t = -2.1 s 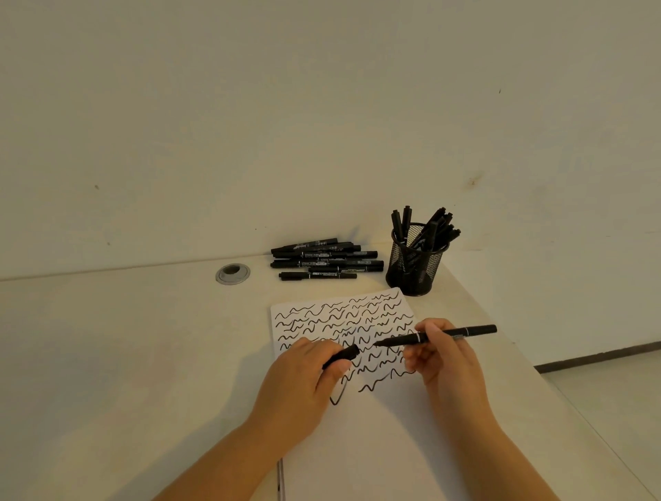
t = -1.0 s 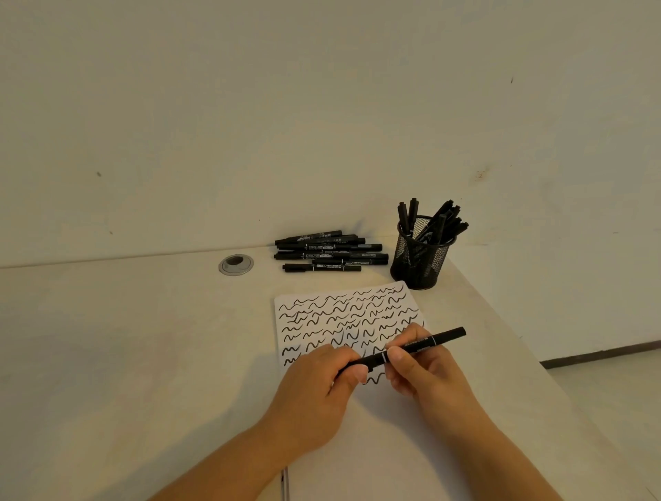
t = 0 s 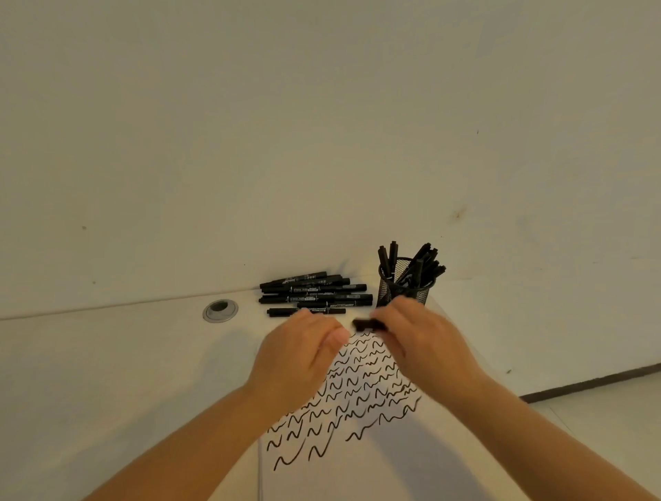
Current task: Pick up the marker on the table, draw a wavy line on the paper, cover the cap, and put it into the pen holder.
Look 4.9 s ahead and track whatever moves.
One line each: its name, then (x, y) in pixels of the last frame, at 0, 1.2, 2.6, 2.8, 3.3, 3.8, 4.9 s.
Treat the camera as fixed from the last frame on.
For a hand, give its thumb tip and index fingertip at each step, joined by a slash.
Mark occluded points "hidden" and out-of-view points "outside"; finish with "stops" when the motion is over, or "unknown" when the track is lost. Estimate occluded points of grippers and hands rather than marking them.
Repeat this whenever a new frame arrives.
black double-ended marker: (306, 311) (297, 302) (341, 424) (342, 437) (348, 439) (366, 424) (338, 442)
black marker cap: hidden hidden (268, 403) (259, 410) (257, 414) (279, 432) (288, 454)
left hand: (345, 329)/(348, 338) (285, 301)/(283, 293) (277, 404)/(284, 411) (268, 410)/(280, 423) (268, 411)/(278, 422) (288, 435)/(294, 431) (296, 457)/(296, 472)
right hand: (375, 335)/(374, 323) (416, 270)/(417, 245) (313, 427)/(301, 445) (313, 441)/(305, 455) (316, 443)/(318, 461) (351, 415)/(339, 429) (320, 448)/(320, 449)

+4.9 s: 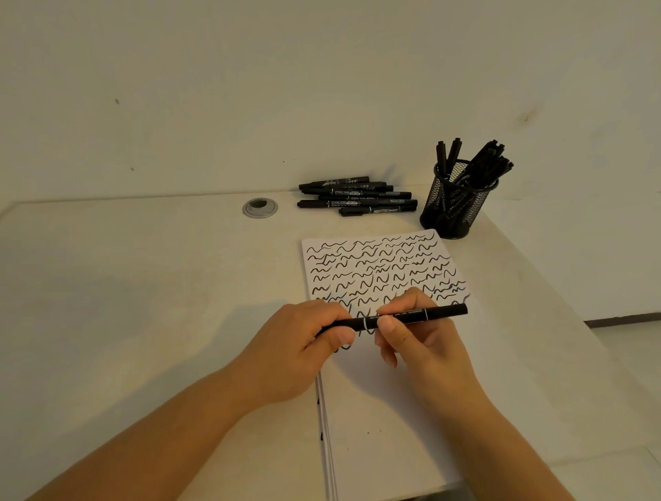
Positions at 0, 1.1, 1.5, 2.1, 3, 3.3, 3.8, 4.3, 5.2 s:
black double-ended marker: (393, 319) (370, 265) (449, 184) (505, 147) hidden hidden hidden hidden hidden
black double-ended marker: (377, 210) (377, 210) (377, 210) (381, 208) (385, 175) (419, 222) (397, 301) (434, 307) (452, 302)
black marker cap: (344, 325) (360, 259) hidden hidden hidden hidden hidden hidden hidden
black marker cap: hidden hidden hidden hidden hidden hidden (354, 329) (338, 300) (344, 317)
left hand: (353, 328)/(352, 342) (382, 262)/(374, 264) (389, 199)/(387, 202) (362, 206)/(358, 197) (362, 193)/(358, 197) (385, 262)/(395, 277) (370, 327)/(361, 344) (344, 300)/(343, 312) (350, 319)/(355, 321)
right hand: (379, 320)/(379, 321) (365, 287)/(367, 277) (439, 171)/(444, 160) (513, 133)/(526, 99) (461, 182)/(457, 170) (405, 236)/(390, 251) (385, 288)/(366, 316) (397, 308)/(387, 321) (427, 293)/(417, 302)

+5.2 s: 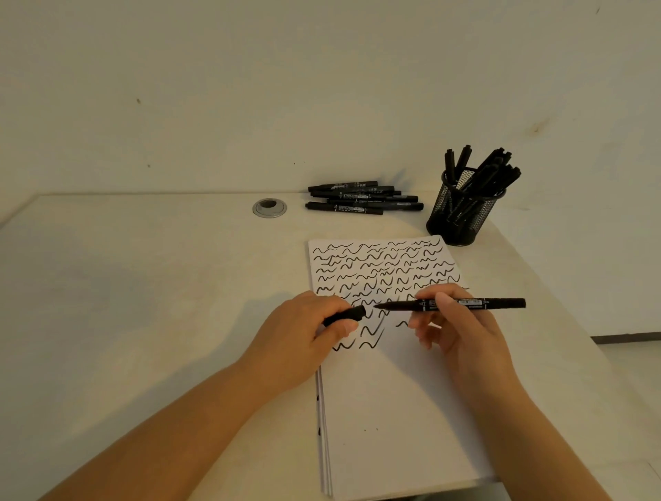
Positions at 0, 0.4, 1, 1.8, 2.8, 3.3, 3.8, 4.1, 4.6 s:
black double-ended marker: (451, 305) (417, 313) (412, 321) (382, 306) (506, 151) (501, 146) (481, 172) hidden hidden
black double-ended marker: hidden hidden hidden hidden hidden hidden (354, 205) (353, 198) (392, 194)
black marker cap: (346, 315) (352, 325) (361, 331) (343, 315) hidden hidden hidden hidden hidden
left hand: (351, 317)/(356, 319) (364, 327)/(367, 328) (367, 332)/(372, 348) (356, 313)/(354, 323) (352, 195)/(348, 186) (330, 192)/(329, 183) (329, 201)/(326, 196) (328, 195)/(324, 191) (364, 213)/(363, 208)
right hand: (427, 294)/(417, 303) (407, 304)/(410, 313) (391, 327)/(395, 324) (378, 317)/(377, 305) (507, 141)/(519, 128) (498, 139)/(528, 89) (469, 169)/(473, 142) (470, 174)/(474, 155) (393, 199)/(389, 200)

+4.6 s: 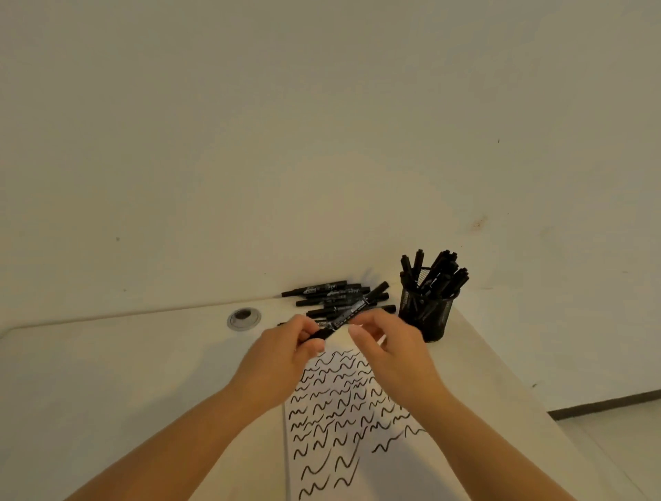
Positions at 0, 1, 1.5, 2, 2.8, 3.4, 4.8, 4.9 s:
black double-ended marker: (349, 313) (451, 396) (418, 449) (465, 439) (397, 398) (360, 425) (365, 372) (387, 335)
black marker cap: hidden (295, 433) (313, 428) (316, 433) (320, 439) (320, 446) hidden hidden
left hand: (324, 335)/(324, 329) (302, 436)/(309, 459) (320, 431)/(328, 439) (321, 435)/(327, 446) (330, 441)/(338, 439) (329, 448)/(335, 453) (341, 384)/(333, 369) (330, 357)/(327, 337)
right hand: (347, 324)/(344, 324) (421, 387)/(410, 403) (389, 457)/(384, 463) (430, 431)/(427, 440) (385, 386)/(380, 402) (348, 423)/(350, 428) (363, 379)/(362, 368) (377, 340)/(376, 329)

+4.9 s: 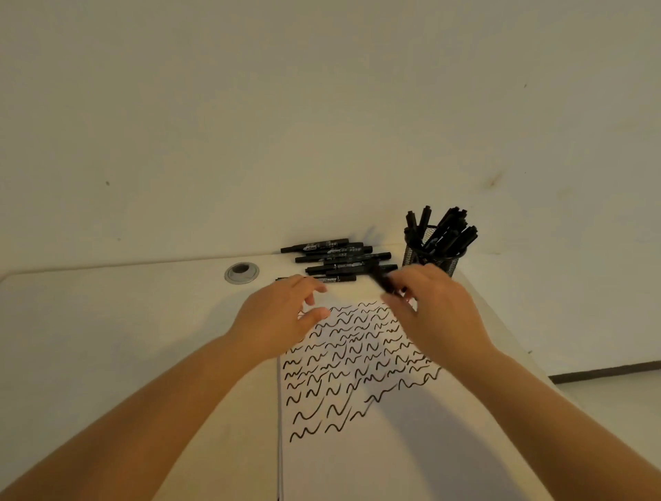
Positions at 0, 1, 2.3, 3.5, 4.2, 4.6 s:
black double-ended marker: (389, 284) (441, 235) hidden hidden hidden hidden
black double-ended marker: (318, 279) (317, 277) (390, 358) (462, 391) (405, 350) (371, 367)
black marker cap: hidden hidden (347, 384) (314, 389) stops
left hand: (329, 304)/(327, 285) (296, 277)/(294, 273) (358, 383)/(354, 397) (326, 393)/(328, 399) (328, 390)/(332, 397) (335, 395)/(336, 403)
right hand: (379, 288)/(378, 277) (430, 223)/(431, 221) (374, 342)/(356, 372) (417, 376)/(419, 388) (394, 339)/(393, 351) (367, 352)/(368, 367)

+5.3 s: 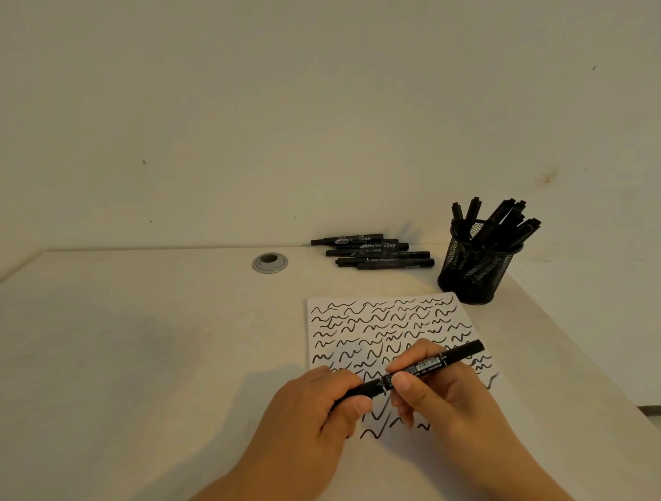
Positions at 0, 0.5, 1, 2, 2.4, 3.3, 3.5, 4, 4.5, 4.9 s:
black double-ended marker: (411, 372) (380, 351) (413, 329) (494, 207) hidden hidden hidden hidden hidden hidden
thick black marker: (347, 240) (347, 240) (347, 240) (352, 240) (355, 227) (531, 377) (654, 390) (539, 374) (517, 382) (549, 359)
black marker cap: (359, 391) (335, 362) hidden hidden hidden hidden hidden hidden hidden hidden
black marker cap: hidden hidden hidden hidden hidden (456, 385) (431, 381) (383, 375) (377, 373) (380, 378)
left hand: (375, 403)/(367, 422) (349, 366)/(349, 366) (419, 328)/(413, 313) (327, 241)/(326, 243) (330, 229)/(327, 231) (455, 386)/(418, 405) (405, 391)/(395, 452) (391, 378)/(385, 380) (385, 372)/(376, 389) (389, 381)/(385, 383)
right hand: (391, 380)/(384, 377) (396, 342)/(397, 390) (399, 354)/(399, 336) (492, 201)/(496, 167) (467, 208)/(468, 188) (471, 351)/(484, 383) (577, 358)/(604, 384) (496, 366)/(496, 379) (477, 378)/(487, 398) (505, 342)/(504, 341)

